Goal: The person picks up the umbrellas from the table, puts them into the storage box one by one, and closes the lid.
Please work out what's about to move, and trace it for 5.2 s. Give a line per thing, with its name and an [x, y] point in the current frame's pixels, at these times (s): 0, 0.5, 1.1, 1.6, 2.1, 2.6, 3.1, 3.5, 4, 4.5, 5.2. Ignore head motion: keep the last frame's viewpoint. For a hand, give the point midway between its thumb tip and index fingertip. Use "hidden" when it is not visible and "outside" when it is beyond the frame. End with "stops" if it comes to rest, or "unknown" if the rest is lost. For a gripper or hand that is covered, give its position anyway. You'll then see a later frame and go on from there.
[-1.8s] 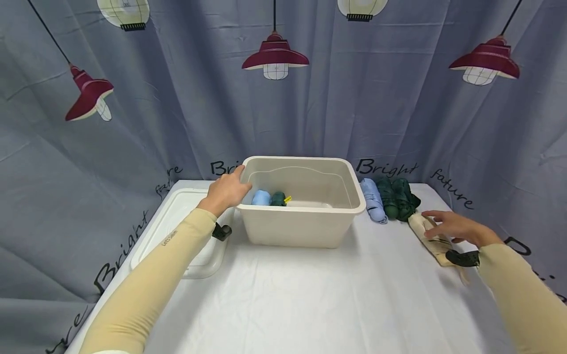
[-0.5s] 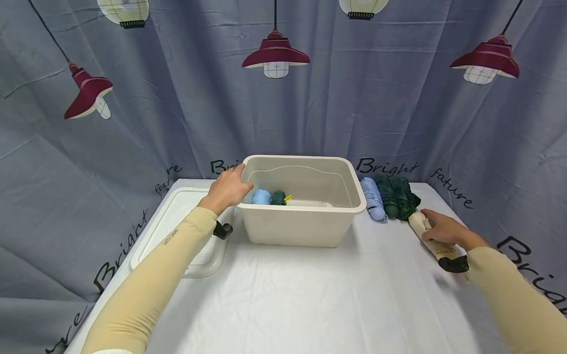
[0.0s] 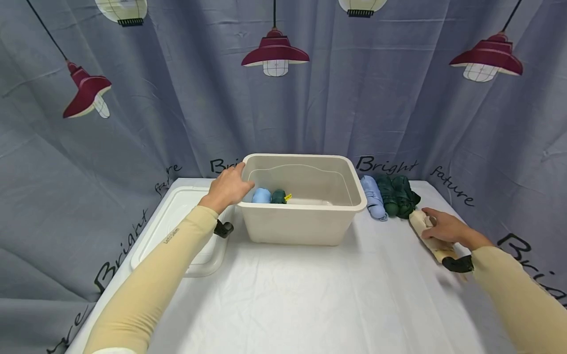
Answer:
cream folded umbrella: [431, 236] [430, 230] [424, 220] [407, 205] [391, 189] [376, 175] [348, 172] [332, 173] [320, 179] [313, 185] [305, 195]
right hand: [431, 223] [430, 216] [420, 206] [403, 190] [389, 172] [375, 158] [347, 156] [329, 164] [316, 175] [312, 183] [306, 194]

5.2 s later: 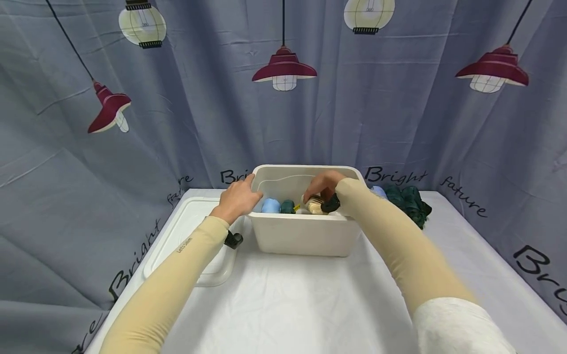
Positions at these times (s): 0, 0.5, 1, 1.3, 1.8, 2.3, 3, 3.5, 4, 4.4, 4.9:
cream folded umbrella: [314, 205] [306, 208] stops
right hand: [315, 203] [309, 209] [306, 208] [306, 208] [308, 211] [308, 210] [315, 192] [331, 184] [346, 170] [366, 164] [388, 168]

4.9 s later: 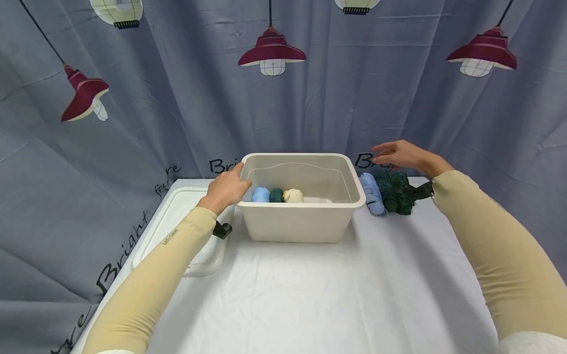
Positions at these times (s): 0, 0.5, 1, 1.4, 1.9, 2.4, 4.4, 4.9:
right hand: [378, 156] [392, 164] [399, 172] [404, 179] [406, 186] [408, 192] [417, 192] [417, 184]

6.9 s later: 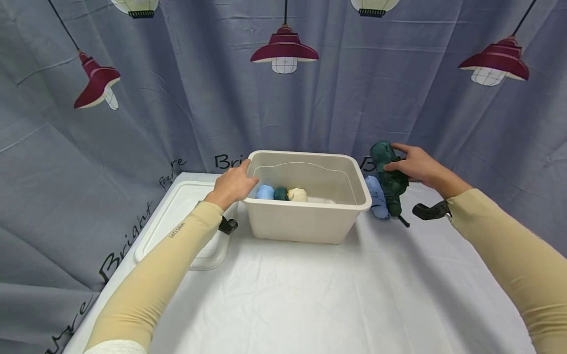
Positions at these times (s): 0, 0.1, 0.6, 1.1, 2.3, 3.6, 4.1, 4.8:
dark green folded umbrella: [390, 167] [386, 166] [365, 168] [344, 171] [323, 187] [317, 197] stops
right hand: [395, 154] [392, 153] [367, 155] [344, 160] [322, 186] [320, 201] [319, 195] [322, 190]

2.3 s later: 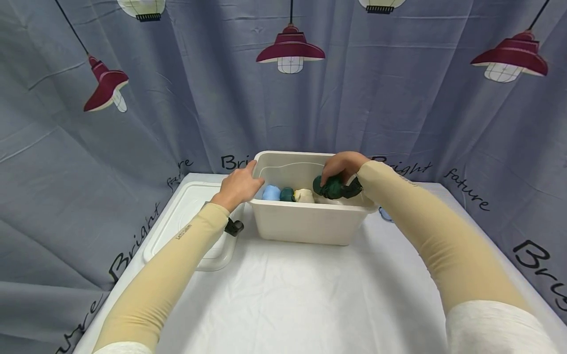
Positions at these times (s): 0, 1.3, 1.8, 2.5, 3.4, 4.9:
dark green folded umbrella: [330, 188] [324, 198] stops
right hand: [329, 186] [327, 202] [325, 196] [328, 191] [351, 160] [403, 166]

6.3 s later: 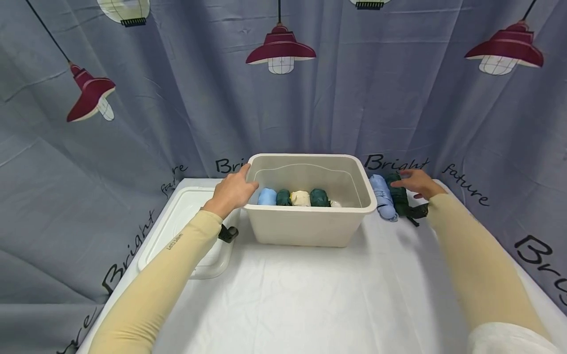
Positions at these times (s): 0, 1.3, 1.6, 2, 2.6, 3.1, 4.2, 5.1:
dark green folded umbrella: [399, 196] [401, 201] [402, 202] [403, 200] [403, 201] [412, 199] [410, 181] [392, 167]
right hand: [404, 178] [399, 193] [400, 191] [411, 189] [412, 190] [419, 187] [417, 168] [396, 153]

